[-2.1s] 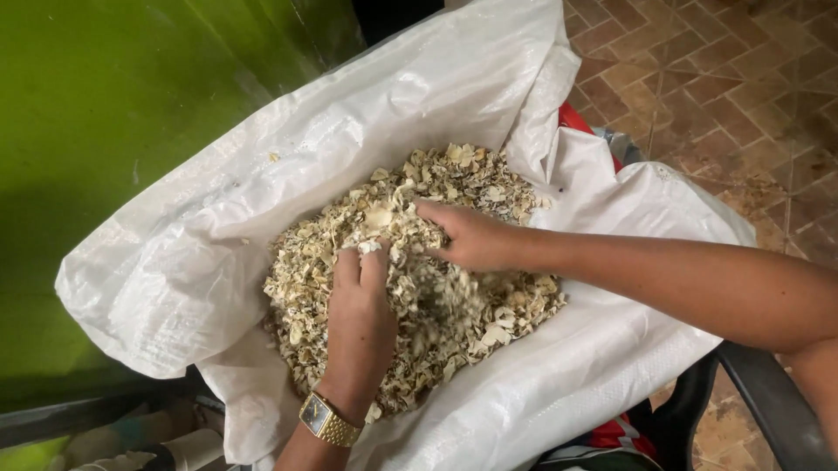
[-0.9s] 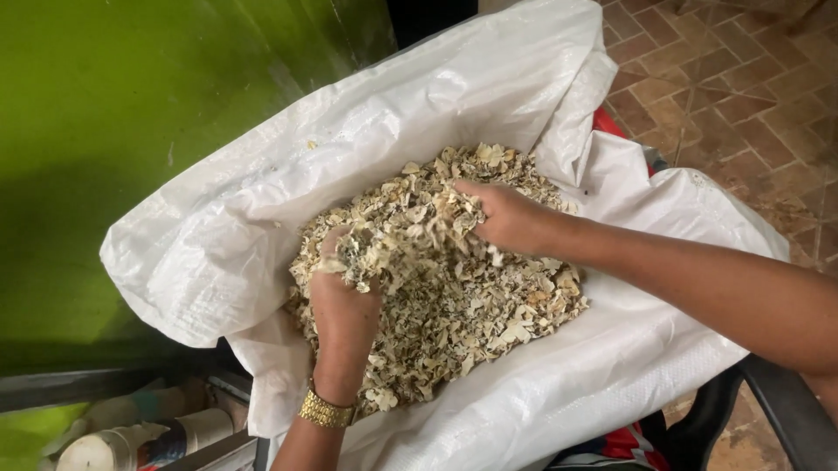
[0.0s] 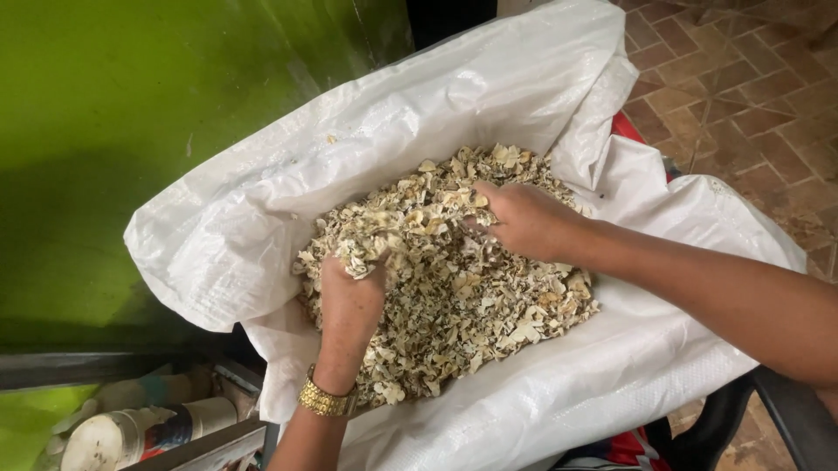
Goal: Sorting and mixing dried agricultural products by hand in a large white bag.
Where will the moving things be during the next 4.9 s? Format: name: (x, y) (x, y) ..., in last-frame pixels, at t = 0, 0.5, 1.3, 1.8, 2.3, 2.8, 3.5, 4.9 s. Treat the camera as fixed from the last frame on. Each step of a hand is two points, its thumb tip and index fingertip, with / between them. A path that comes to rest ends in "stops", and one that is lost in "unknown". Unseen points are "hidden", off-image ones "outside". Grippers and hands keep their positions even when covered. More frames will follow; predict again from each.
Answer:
dried beige flakes: (435, 268) (435, 267) (414, 249) (410, 240) (415, 249) (425, 252) (420, 249) (429, 262)
left hand: (377, 260)/(385, 242) (364, 268)/(374, 214) (509, 327)/(501, 289) (519, 292)/(488, 224) (476, 251)/(451, 201) (416, 212)/(395, 167) (406, 192)/(378, 163) (418, 192)/(396, 188)
right hand: (496, 225)/(475, 196) (498, 208)/(459, 192) (486, 195)/(490, 173) (473, 186)/(483, 164) (454, 206)/(477, 195) (376, 158)/(412, 143) (418, 157)/(410, 153) (442, 212)/(428, 207)

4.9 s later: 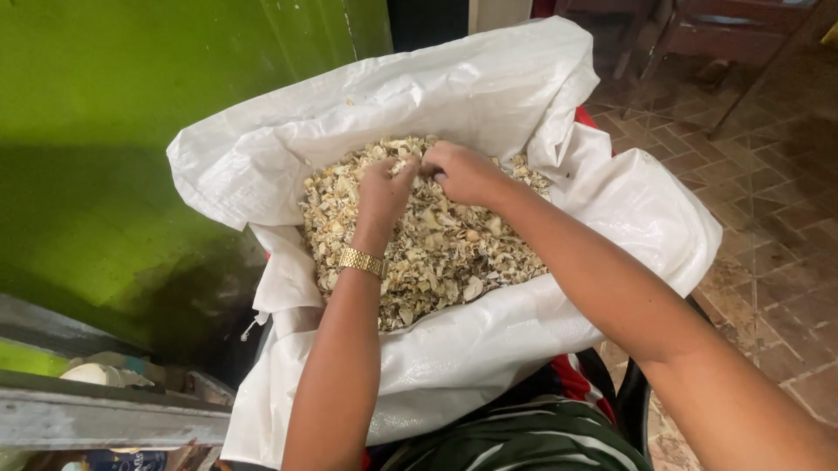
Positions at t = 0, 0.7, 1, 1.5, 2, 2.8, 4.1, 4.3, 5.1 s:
left hand: (417, 161)/(399, 164) (434, 191)/(422, 184) (459, 202)/(442, 189) (436, 204)/(425, 199) (429, 189)/(420, 193) (473, 258)/(468, 261) (485, 259)/(458, 243) (476, 236)/(454, 216) (444, 159)/(437, 154)
right hand: (435, 182)/(424, 178) (480, 194)/(509, 190) (468, 229)/(474, 216) (442, 184)/(471, 152) (462, 159)/(454, 165) (474, 196)/(464, 196) (446, 242)/(462, 212) (438, 213)/(463, 190) (423, 150)/(446, 130)

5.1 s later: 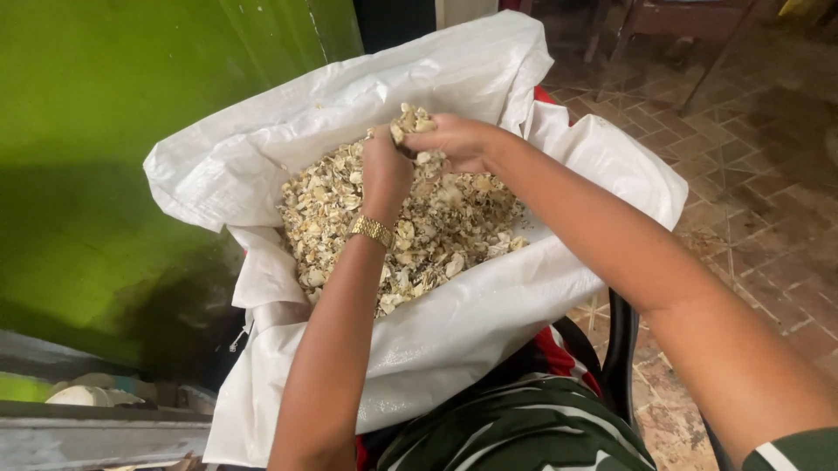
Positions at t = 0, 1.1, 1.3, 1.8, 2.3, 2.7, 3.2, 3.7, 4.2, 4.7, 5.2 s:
left hand: (417, 152)/(410, 147) (369, 137)/(392, 143) (361, 140)/(375, 158) (363, 134)/(359, 155) (394, 138)/(396, 154) (378, 146)/(382, 139) (364, 137)/(368, 155) (361, 128)/(362, 129) (373, 140)/(373, 146) (411, 229)/(397, 197) (402, 184)/(373, 158)
right hand: (394, 143)/(417, 123) (371, 156)/(368, 141) (373, 160)/(368, 156) (364, 162)/(356, 128) (399, 138)/(404, 152) (393, 149)/(389, 160) (403, 140)/(403, 159) (390, 130)/(412, 141) (407, 191)/(403, 183) (414, 209)/(426, 182) (383, 186)/(393, 146)

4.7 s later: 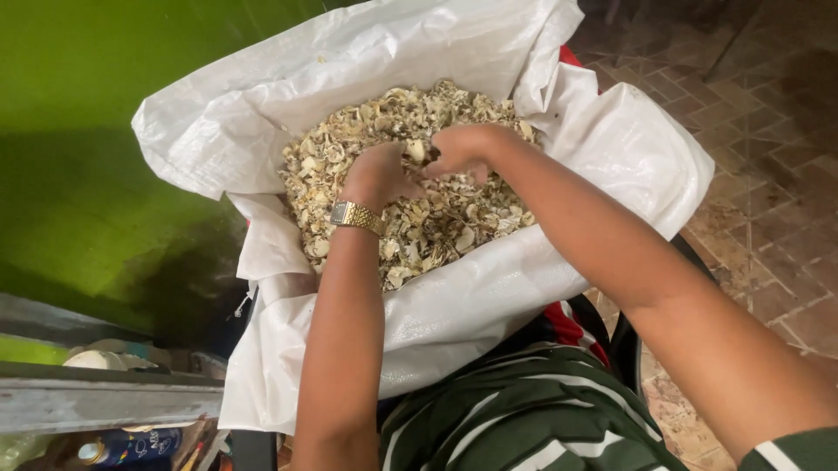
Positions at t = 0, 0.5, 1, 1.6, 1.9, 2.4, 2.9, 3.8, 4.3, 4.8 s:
left hand: (419, 199)/(405, 165) (410, 151)/(379, 123) (388, 113)/(396, 122) (395, 124)/(398, 130) (389, 105)/(387, 138) (392, 152)/(383, 132) (397, 143)/(396, 154) (416, 177)/(391, 185) (416, 188)/(395, 183) (424, 182)/(394, 180)
right hand: (423, 178)/(435, 149) (391, 151)/(400, 108) (419, 112)/(414, 88) (420, 104)/(435, 88) (417, 104)/(428, 111) (435, 110)/(434, 109) (426, 125)/(424, 122) (418, 170)/(433, 165) (417, 165)/(438, 177) (399, 138)/(420, 155)

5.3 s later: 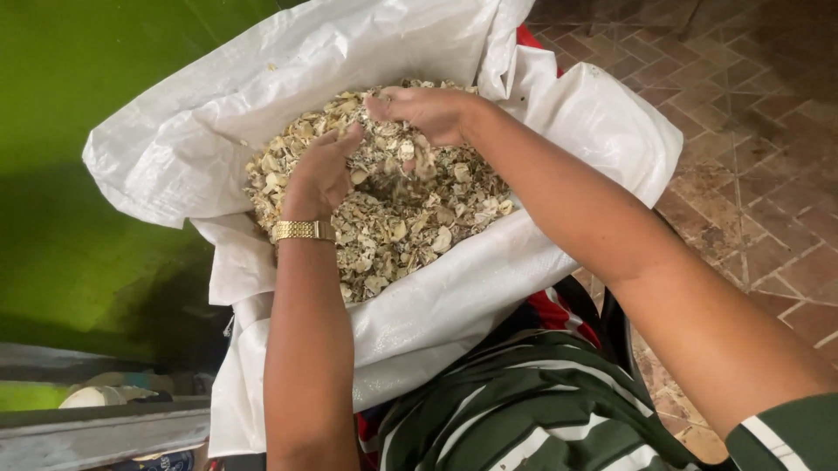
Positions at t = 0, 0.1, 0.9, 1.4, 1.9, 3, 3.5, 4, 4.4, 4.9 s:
left hand: (359, 130)/(347, 130) (357, 117)/(357, 129) (356, 125)/(359, 147) (360, 144)/(361, 158) (370, 130)/(368, 148) (373, 168)/(379, 134) (371, 134)/(369, 152) (372, 127)/(369, 157) (374, 154)/(377, 149) (383, 133)/(372, 157)
right hand: (366, 105)/(383, 92) (365, 125)/(378, 89) (373, 107)/(401, 95) (398, 123)/(415, 101) (392, 123)/(411, 98) (400, 106)/(405, 84) (407, 106)/(409, 106) (404, 98)/(420, 113) (410, 111)/(414, 117) (414, 117)/(411, 115)

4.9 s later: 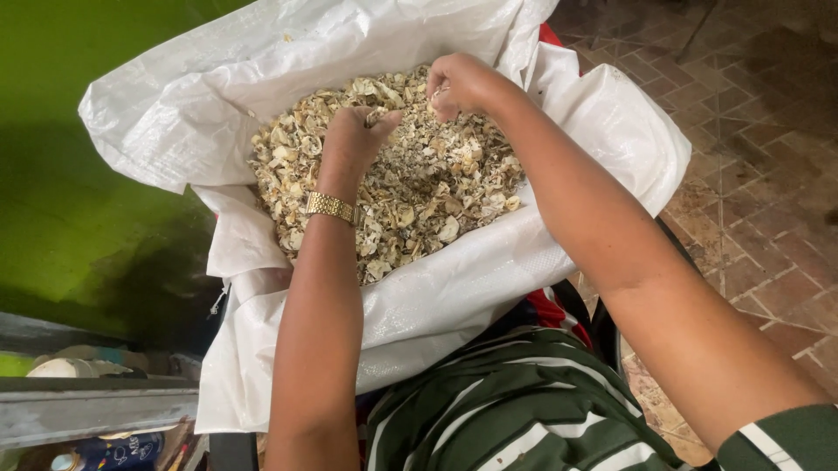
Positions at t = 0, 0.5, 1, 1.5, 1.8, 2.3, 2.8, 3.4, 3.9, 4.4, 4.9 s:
left hand: (399, 119)/(386, 143) (392, 119)/(373, 139) (356, 126)/(365, 124) (415, 223)/(391, 197) (409, 211)/(391, 168) (406, 209)/(386, 174) (387, 140)/(382, 129) (363, 142)/(348, 125) (394, 105)/(389, 133) (385, 126)/(384, 139) (384, 122)/(380, 136)
right hand: (433, 106)/(430, 103) (416, 132)/(416, 128) (385, 199)/(365, 193) (424, 179)/(434, 174) (405, 188)/(403, 181) (388, 176)/(393, 169) (399, 130)/(394, 110) (394, 112)/(418, 111) (398, 138)/(389, 131) (380, 124)/(385, 112) (397, 115)/(403, 112)

